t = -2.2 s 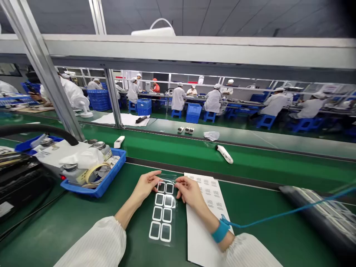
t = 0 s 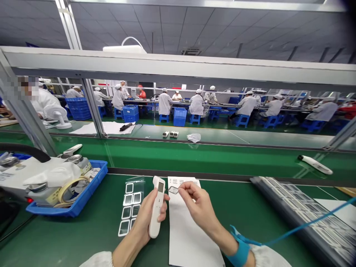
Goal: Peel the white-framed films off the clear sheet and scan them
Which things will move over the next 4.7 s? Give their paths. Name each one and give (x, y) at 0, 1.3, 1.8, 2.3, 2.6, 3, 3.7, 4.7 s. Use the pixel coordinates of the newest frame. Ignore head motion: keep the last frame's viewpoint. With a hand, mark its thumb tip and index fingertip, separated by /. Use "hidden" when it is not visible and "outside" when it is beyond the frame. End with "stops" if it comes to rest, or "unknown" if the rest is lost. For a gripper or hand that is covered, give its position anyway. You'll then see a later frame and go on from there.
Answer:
white-framed film: (174, 190) (169, 190) (195, 194) (193, 195) (190, 194) (192, 194) (166, 195) (167, 195)
white handheld thermometer: (157, 206) (157, 215) (165, 214) (166, 215) (166, 216) (165, 217) stops
left hand: (158, 187)/(166, 195) (160, 195)/(173, 214) (165, 196)/(172, 210) (167, 197)/(172, 211) (166, 196)/(172, 210) (167, 197)/(172, 211) (174, 206)/(172, 200) (173, 205)/(173, 202)
right hand: (180, 188)/(180, 194) (176, 201)/(167, 195) (199, 197)/(196, 200) (196, 199)/(194, 202) (197, 198)/(194, 202) (196, 194)/(196, 200) (171, 190)/(171, 197) (171, 189)/(170, 195)

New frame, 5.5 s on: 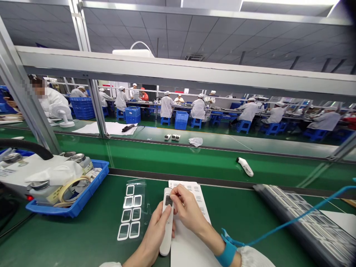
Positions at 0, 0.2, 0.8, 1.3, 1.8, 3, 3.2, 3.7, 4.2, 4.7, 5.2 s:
clear plastic backing sheet: (132, 211) (132, 211) (132, 211) (132, 211) (133, 210) (135, 218) (129, 213) stops
white-framed film: (169, 200) (169, 200) (171, 202) (178, 213) hidden hidden hidden hidden hidden hidden hidden
white-framed film: (130, 191) (130, 191) (130, 191) (130, 191) (130, 190) (137, 191) (151, 186) (207, 171) (199, 176) (188, 182) (177, 192)
white handheld thermometer: (166, 221) (167, 221) (168, 223) (173, 220) (187, 158) (166, 157) stops
white handheld thermometer: (245, 167) (245, 167) (245, 167) (245, 167) (245, 167) (245, 167) (245, 167) (245, 167) (209, 152) (197, 213) (180, 213)
left hand: (172, 203)/(174, 207) (173, 203)/(174, 208) (174, 204)/(175, 214) (175, 206)/(178, 222) (129, 178)/(128, 186) (138, 179)/(138, 188) (134, 177)/(134, 185) (175, 170)/(173, 169) (198, 159)/(195, 158) (170, 193)/(178, 208) (171, 199)/(181, 215)
right hand: (174, 194)/(173, 201) (173, 193)/(172, 201) (170, 196)/(168, 192) (177, 225)/(169, 206) (189, 163)/(191, 166) (142, 192)/(142, 200) (158, 182)/(159, 188) (212, 172)/(212, 177) unknown

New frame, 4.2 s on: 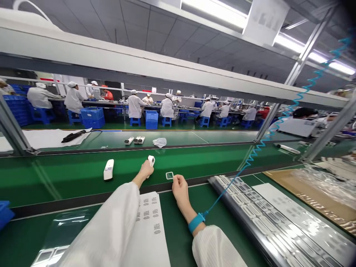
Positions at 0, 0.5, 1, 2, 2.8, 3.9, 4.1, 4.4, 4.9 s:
white-framed film: (150, 188) (127, 207) (109, 227) (107, 221) (152, 220) (148, 220) (149, 219) (146, 218) (98, 242)
white handheld thermometer: (151, 161) outside outside outside outside outside outside outside outside
left hand: (157, 163)/(155, 162) (101, 231)/(119, 244) (104, 238)/(124, 251) (94, 238)/(116, 255) (112, 237)/(124, 236) (114, 235)/(125, 238) (113, 236)/(126, 239) (108, 237)/(123, 243) (110, 248)/(121, 236)

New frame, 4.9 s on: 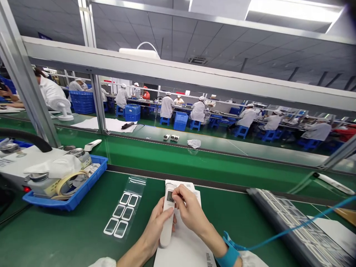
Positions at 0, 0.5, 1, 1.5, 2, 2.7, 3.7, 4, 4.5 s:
clear plastic backing sheet: (123, 210) (123, 210) (123, 210) (123, 210) (123, 210) (123, 210) (123, 210) (123, 210) (146, 217)
white-framed film: (133, 200) (133, 200) (133, 200) (133, 200) (133, 200) (133, 200) (133, 200) (140, 202) (152, 204)
white handheld thermometer: (167, 216) (169, 214) (169, 215) (169, 216) (171, 218) (191, 168) (192, 163) stops
stack of white label sheets: (184, 228) (184, 228) (184, 228) (184, 228) (184, 228) (184, 228) (186, 221) (186, 218) (184, 223)
left hand: (174, 204)/(176, 201) (176, 206)/(176, 204) (175, 204)/(176, 205) (174, 201)/(175, 206) (175, 202)/(177, 210) (173, 209)/(175, 199) (177, 194)/(173, 184) (148, 182)/(148, 177) (146, 184)/(142, 191)
right hand: (177, 194)/(175, 201) (176, 190)/(176, 198) (176, 191)/(176, 198) (176, 191)/(174, 199) (171, 193)/(170, 189) (198, 176)/(199, 173) (203, 206)/(200, 195) (202, 206)/(199, 198) (175, 197)/(174, 203)

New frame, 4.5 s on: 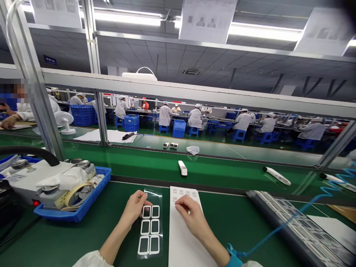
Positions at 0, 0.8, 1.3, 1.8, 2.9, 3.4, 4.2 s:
clear plastic backing sheet: (150, 225) (153, 224) (152, 227) (152, 229) (154, 240) (148, 217) (153, 205)
white-framed film: (155, 211) (157, 212) (157, 215) (168, 193) (162, 180) (176, 178) (237, 161)
white handheld thermometer: (277, 176) (277, 176) (277, 176) (277, 176) (277, 176) (277, 176) (225, 167)
left hand: (149, 192)/(145, 200) (150, 193)/(150, 201) (152, 194)/(150, 203) (156, 197)/(154, 197) (162, 200)/(157, 210) (147, 185)/(145, 193) (151, 177)/(149, 180)
right hand: (177, 202)/(177, 209) (161, 206)/(161, 210) (164, 208)/(163, 213) (174, 192)/(172, 197) (164, 207)/(164, 186) (178, 188)/(179, 183) (227, 174)/(234, 166)

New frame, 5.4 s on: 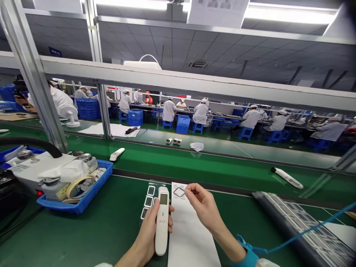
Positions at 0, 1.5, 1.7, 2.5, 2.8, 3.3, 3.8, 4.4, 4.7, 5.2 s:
white-framed film: (179, 192) (176, 194) (189, 187) (183, 192) (181, 191) (184, 189) (167, 200) stops
white handheld thermometer: (162, 220) (164, 222) (167, 224) (168, 222) (168, 223) (170, 222) (166, 215) (165, 217) stops
left hand: (159, 197)/(172, 209) (170, 206)/(174, 220) (176, 210)/(174, 222) (177, 211)/(174, 217) (180, 214)/(176, 211) (180, 219)/(175, 213) (176, 213)/(171, 205) (178, 217)/(175, 209) (179, 216)/(174, 210) (173, 206)/(173, 208)
right hand: (186, 189)/(187, 197) (187, 196)/(180, 193) (194, 184)/(190, 186) (187, 193)/(186, 195) (187, 193)/(185, 195) (187, 189)/(187, 193) (171, 203)/(172, 207) (172, 198)/(172, 204) stops

